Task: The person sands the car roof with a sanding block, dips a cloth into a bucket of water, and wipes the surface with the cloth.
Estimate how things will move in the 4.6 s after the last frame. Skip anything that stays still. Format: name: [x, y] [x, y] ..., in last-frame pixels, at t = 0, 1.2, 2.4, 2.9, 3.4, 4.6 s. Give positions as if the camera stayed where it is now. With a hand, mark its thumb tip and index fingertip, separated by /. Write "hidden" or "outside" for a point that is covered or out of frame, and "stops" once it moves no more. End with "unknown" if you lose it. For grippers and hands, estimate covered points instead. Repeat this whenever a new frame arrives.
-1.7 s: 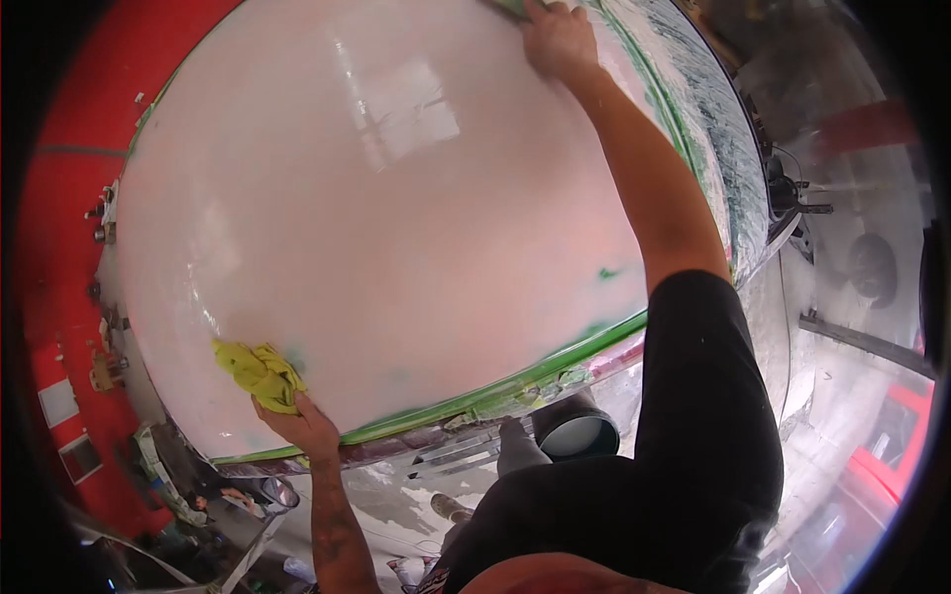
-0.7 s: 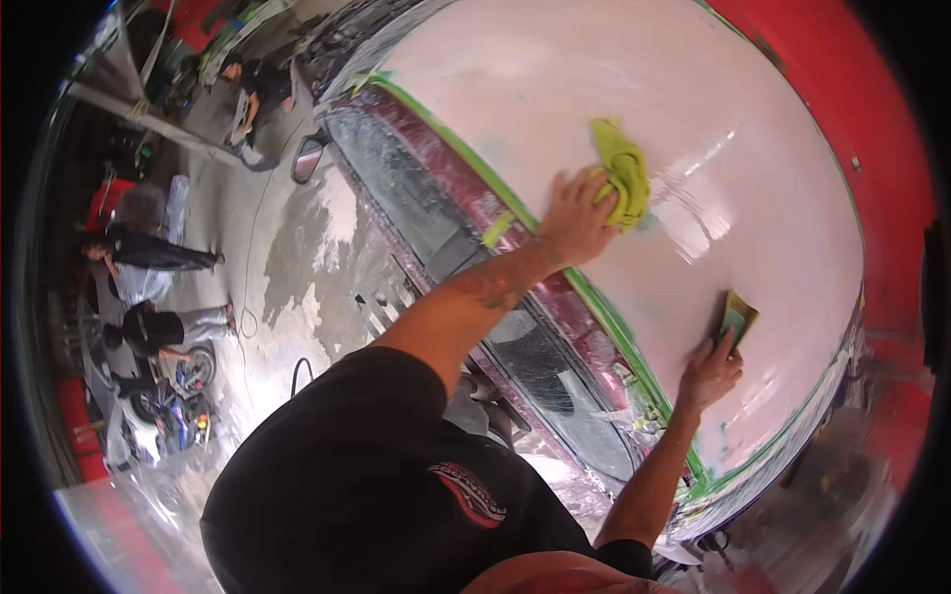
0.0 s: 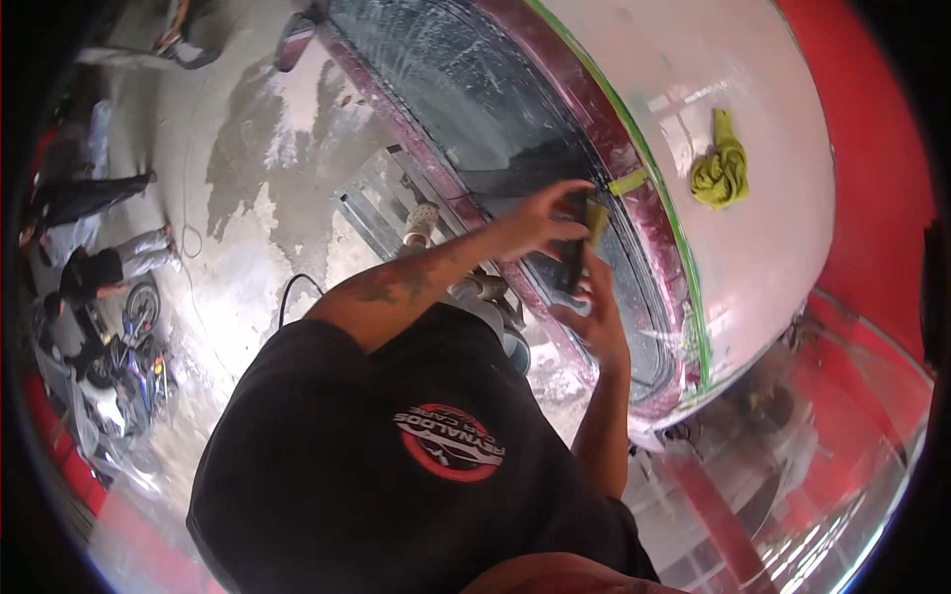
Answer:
yellow-green cloth: [721, 168] [721, 168] [721, 168] [630, 23] outside [721, 246]
green sanding block: [584, 242] [551, 258] [565, 176] [310, 112] outside [708, 172]
left hand: [583, 232]/[589, 189] [550, 249]/[562, 190] [585, 163]/[574, 160] [318, 94]/[313, 96] [386, 3]/outside [694, 168]/[711, 174]
right hand: [555, 307]/[581, 246] [548, 297]/[561, 237] [690, 228]/[749, 233] [615, 25]/[628, 18] outside [705, 229]/[745, 255]

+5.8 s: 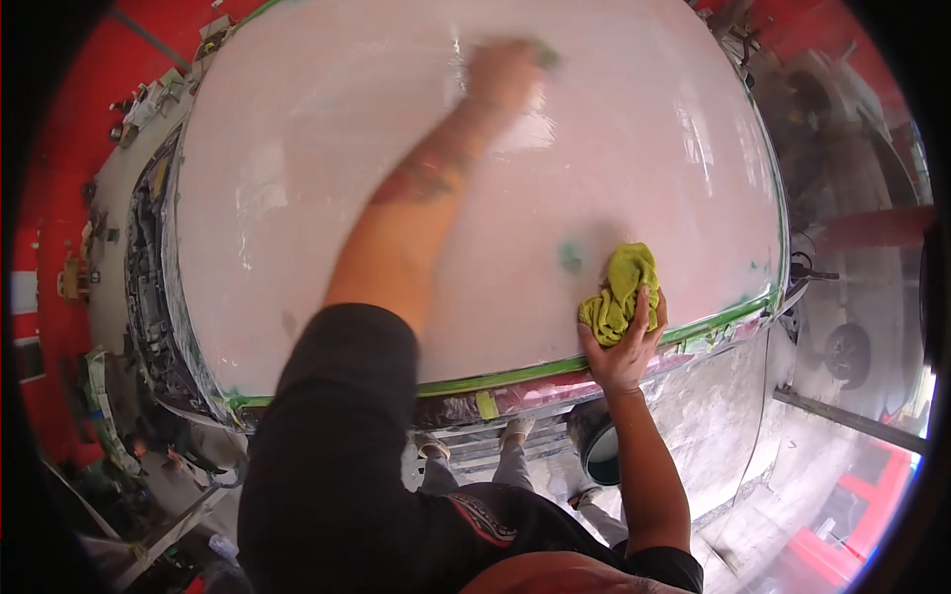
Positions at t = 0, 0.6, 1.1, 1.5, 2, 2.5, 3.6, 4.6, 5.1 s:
yellow-green cloth: [623, 294] [617, 297] [613, 306] [609, 311] [432, 266] [299, 333] [379, 360] [385, 347] [416, 345]
green sanding block: [532, 56] [593, 192] [283, 234] [231, 291] [221, 317] [188, 285] [190, 301] [185, 244] [357, 177]
left hand: [535, 68]/[532, 59] [606, 208]/[615, 190] [292, 249]/[279, 233] [261, 294]/[247, 277] [238, 332]/[218, 313] [202, 295]/[187, 282] [202, 309]/[185, 296] [195, 252]/[183, 242] [354, 198]/[351, 163]
right hand: [586, 323]/[649, 285] [583, 322]/[647, 286] [586, 319]/[643, 285] [587, 317]/[642, 284] [438, 266]/[446, 240] [328, 344]/[315, 320] [408, 367]/[404, 339] [409, 369]/[414, 336] [409, 375]/[409, 346]

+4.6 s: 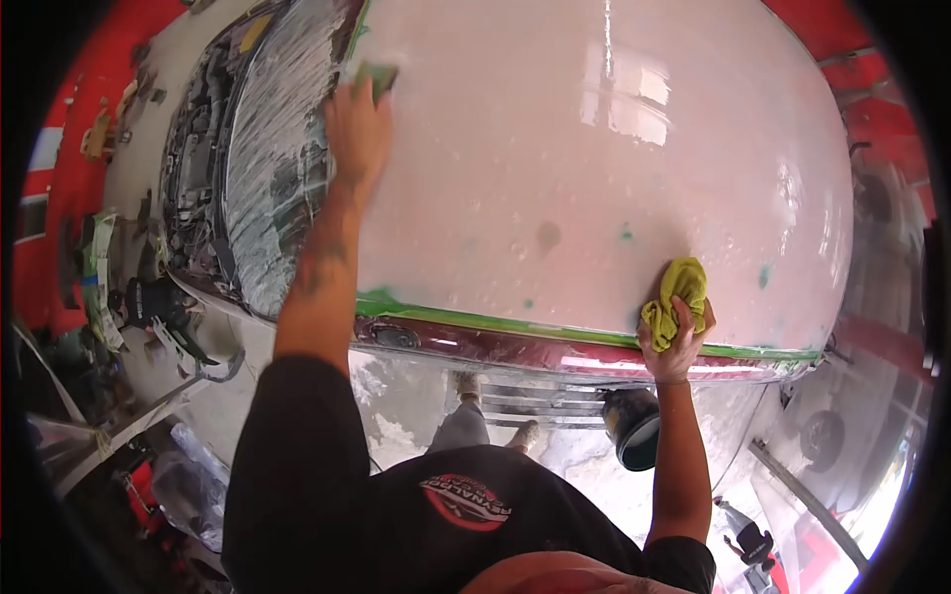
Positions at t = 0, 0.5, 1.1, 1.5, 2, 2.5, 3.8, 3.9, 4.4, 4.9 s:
yellow-green cloth: [676, 300] [675, 301] [686, 319] stops
green sanding block: [373, 83] [678, 136] [643, 71] [566, 31] outside [593, 6] [424, 20] [379, 27] [470, 117] [393, 211]
left hand: [386, 98]/[369, 79] [665, 151]/[680, 122] [637, 79]/[643, 58] [397, 5]/outside [470, 14]/outside [592, 21]/[588, 17] [433, 36]/[425, 22] [406, 37]/[396, 30] [468, 139]/[459, 110] [400, 241]/[388, 205]
right hand: [645, 321]/[677, 295] [642, 328]/[674, 303] [648, 339]/[690, 321] [643, 337]/[691, 317] [646, 338]/[686, 315] [646, 342]/[689, 316] [651, 338]/[693, 318] stops

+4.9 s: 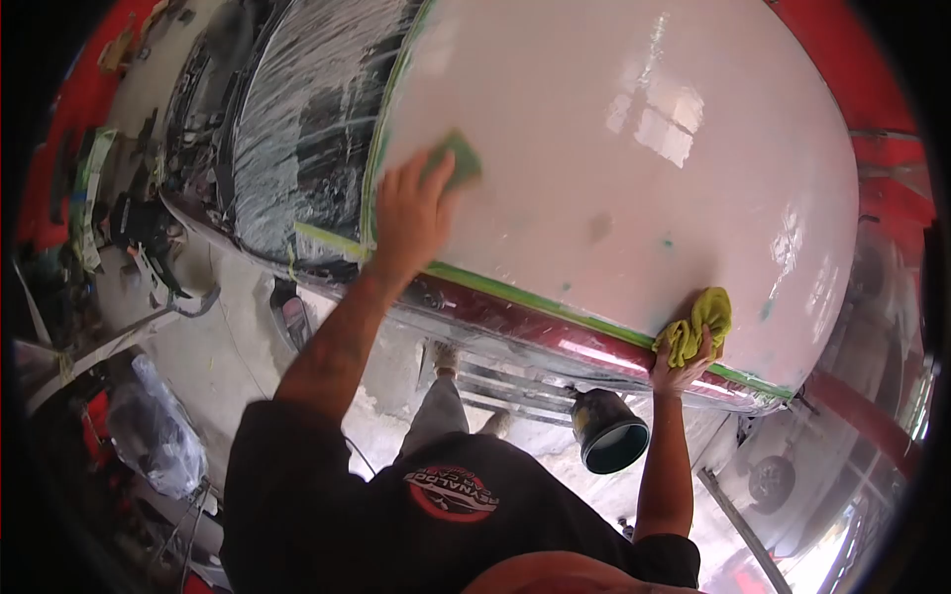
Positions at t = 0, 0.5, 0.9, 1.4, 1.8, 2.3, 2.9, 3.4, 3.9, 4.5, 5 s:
green sanding block: [452, 162] [404, 117] [425, 70] [454, 64] [470, 141] [485, 105] [452, 199] [403, 158] [420, 145] [426, 125] [469, 64]
left hand: [449, 194]/[449, 155] [417, 139]/[401, 106] [434, 91]/[421, 62] [447, 90]/[455, 57] [449, 165]/[469, 134] [473, 135]/[489, 103] [447, 227]/[446, 193] [412, 187]/[397, 158] [428, 166]/[416, 134] [429, 143]/[420, 109] [457, 87]/[463, 55]

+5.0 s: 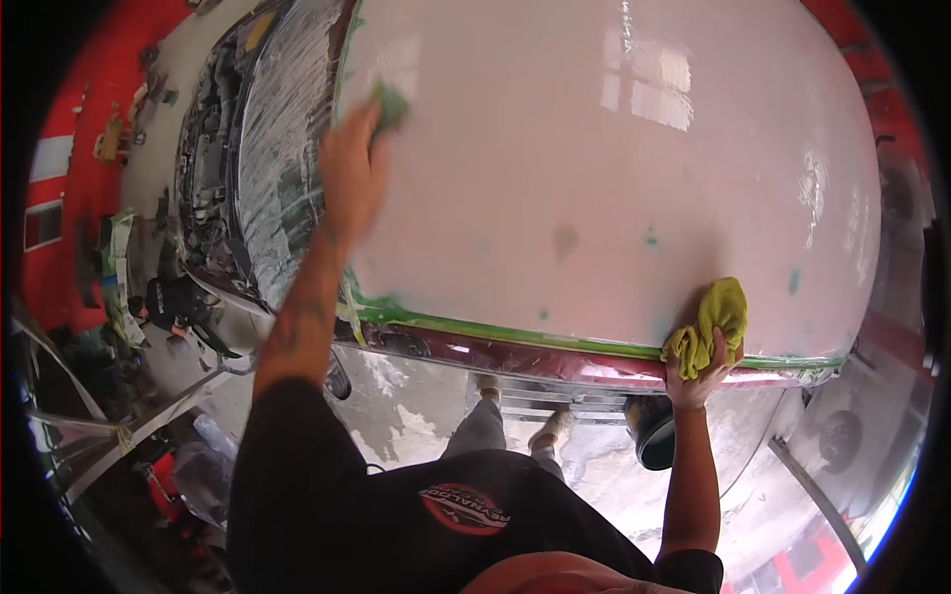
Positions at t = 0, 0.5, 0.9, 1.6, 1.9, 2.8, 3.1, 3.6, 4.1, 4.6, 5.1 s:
yellow-green cloth: [707, 327] [703, 325] [707, 328] [705, 325] [705, 325] [711, 329] [712, 331] [713, 334] [725, 340] stops
green sanding block: [385, 111] [386, 2] outside [378, 37] [408, 157] [527, 183] [523, 281] [536, 310] [586, 326] [443, 274] [406, 273]
left hand: [381, 138]/[376, 105] [385, 26]/[379, 8] [378, 3]/outside [382, 55]/[375, 30] [406, 182]/[406, 142] [506, 226]/[535, 200] [506, 293]/[543, 279] [523, 329]/[552, 319] [573, 342]/[603, 339] [467, 296]/[475, 271] [411, 280]/[397, 253]
right hand: [672, 350]/[720, 330] [675, 347]/[712, 325] [668, 352]/[715, 332] [665, 353]/[714, 330] [664, 354]/[715, 328] [672, 342]/[720, 326] [672, 341]/[722, 329] [673, 343]/[719, 331] [694, 340]/[736, 333] [705, 340]/[744, 332] [705, 336]/[745, 331]

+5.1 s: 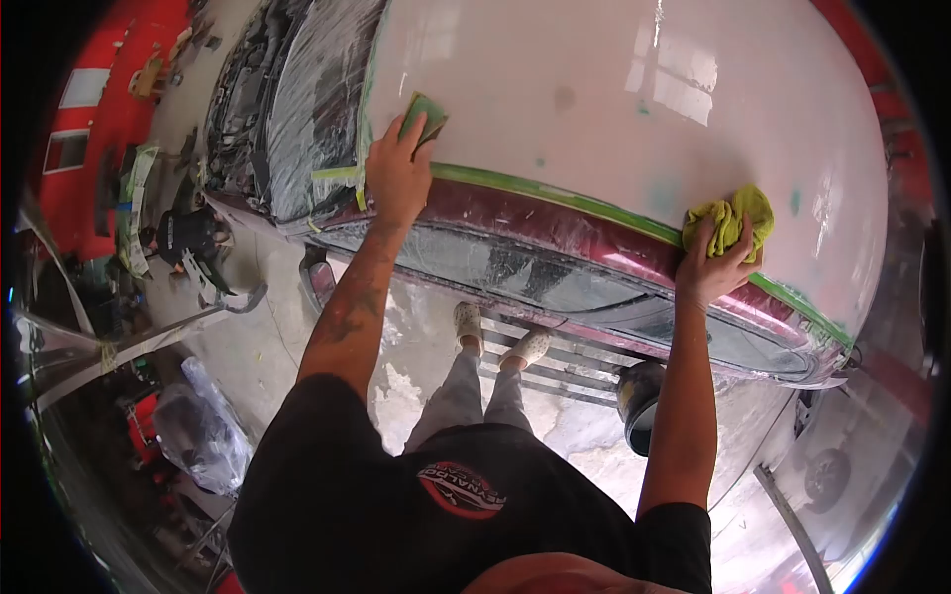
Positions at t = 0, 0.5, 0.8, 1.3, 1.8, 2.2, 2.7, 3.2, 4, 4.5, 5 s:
green sanding block: [421, 123] [392, 48] [401, 102] [420, 66] outside outside outside outside outside [411, 78] [391, 114]
left hand: [423, 131]/[417, 103] [401, 62]/[391, 41] [408, 110]/[401, 83] [420, 75]/[421, 46] [427, 4]/outside outside outside outside [432, 5]/outside [410, 105]/[409, 76] [399, 116]/[389, 91]
right hand: [707, 216]/[747, 215] [705, 215]/[745, 215] [704, 219]/[744, 213] [705, 224]/[741, 215] [706, 231]/[742, 220] [700, 239]/[741, 229] [704, 240]/[742, 229] [700, 239]/[741, 228] [698, 222]/[740, 211] stops

